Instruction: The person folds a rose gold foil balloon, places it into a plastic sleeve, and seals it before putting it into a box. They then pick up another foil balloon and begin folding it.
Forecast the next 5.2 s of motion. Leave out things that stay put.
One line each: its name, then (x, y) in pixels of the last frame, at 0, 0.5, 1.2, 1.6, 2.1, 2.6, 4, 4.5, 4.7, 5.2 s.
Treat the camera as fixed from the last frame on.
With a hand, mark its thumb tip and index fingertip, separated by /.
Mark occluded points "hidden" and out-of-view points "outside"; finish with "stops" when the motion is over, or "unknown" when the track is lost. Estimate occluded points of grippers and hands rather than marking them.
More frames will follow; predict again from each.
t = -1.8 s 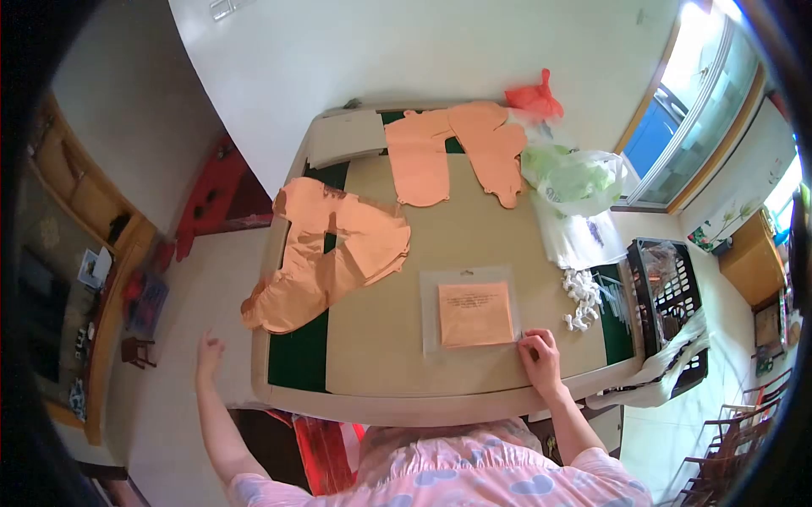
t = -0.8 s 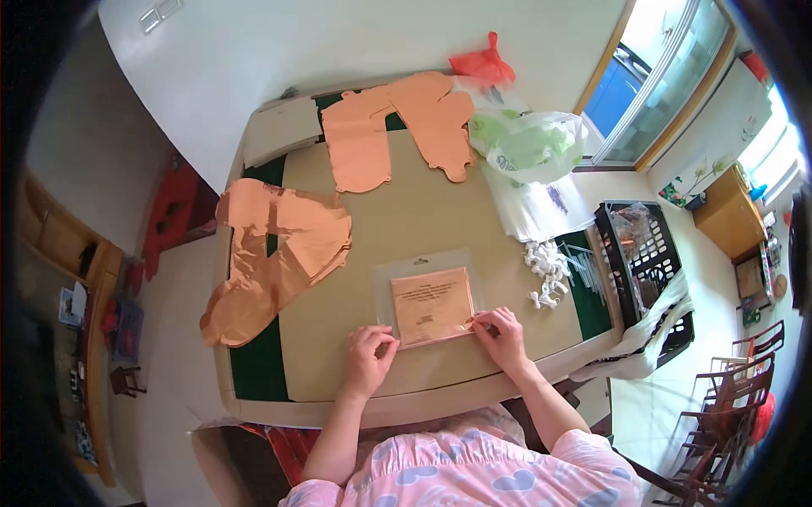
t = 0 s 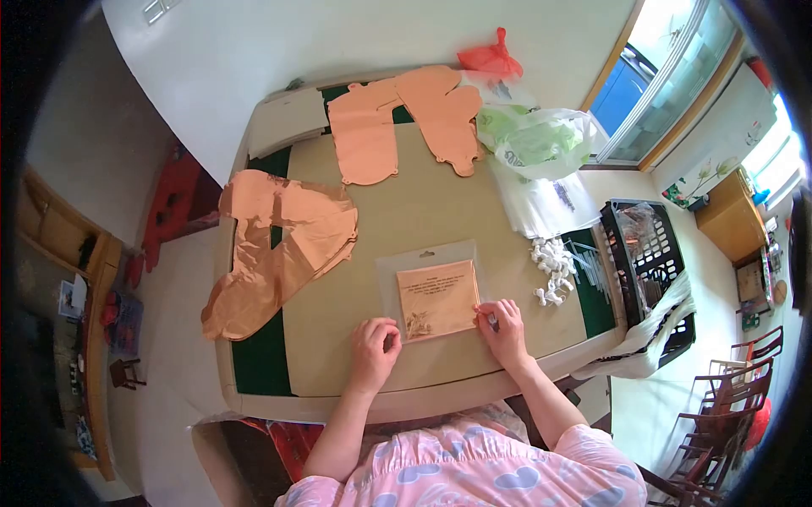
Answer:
clear plastic sleeve with folded rose gold balloon: (435, 297) (435, 296) (436, 296) (438, 293) (438, 292) (425, 290) (228, 481) (244, 494) (259, 499) (261, 501)
left hand: (398, 336)/(394, 335) (399, 336)/(395, 334) (393, 332)/(389, 327) (393, 334)/(395, 326) (389, 318)/(393, 311) (419, 250)/(414, 246) (303, 490)/(291, 484) (311, 504)/(299, 495) stops
right hand: (482, 315)/(483, 311) (483, 315)/(483, 311) (492, 314)/(488, 301) (432, 365)/(415, 342) (492, 335)/(487, 311) (496, 336)/(499, 307) (256, 483)/(254, 481) (274, 497)/(270, 494) (287, 504)/(284, 498) (288, 501)/(279, 495)

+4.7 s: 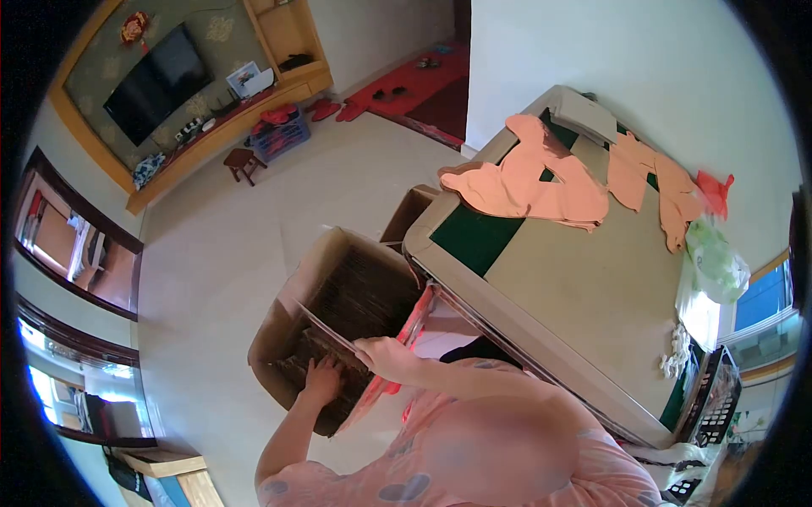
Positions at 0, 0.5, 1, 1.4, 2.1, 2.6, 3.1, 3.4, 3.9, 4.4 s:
clear plastic sleeve with folded rose gold balloon: (329, 330) (325, 333) (336, 329) (361, 319) (334, 355) (322, 356) (324, 358) (331, 350) hidden hidden
left hand: (344, 380)/(341, 363) (347, 374)/(342, 359) (315, 350)/(310, 320) (342, 334)/(357, 295) (333, 348)/(338, 342) (326, 367)/(337, 357) (329, 373)/(336, 360) (341, 361)/(346, 353) (340, 353)/(339, 350) (366, 309)/(364, 312)
right hand: (358, 356)/(359, 349) (360, 354)/(355, 343) (402, 352)/(393, 342) (520, 313)/(513, 309) (542, 305)/(536, 302) stops

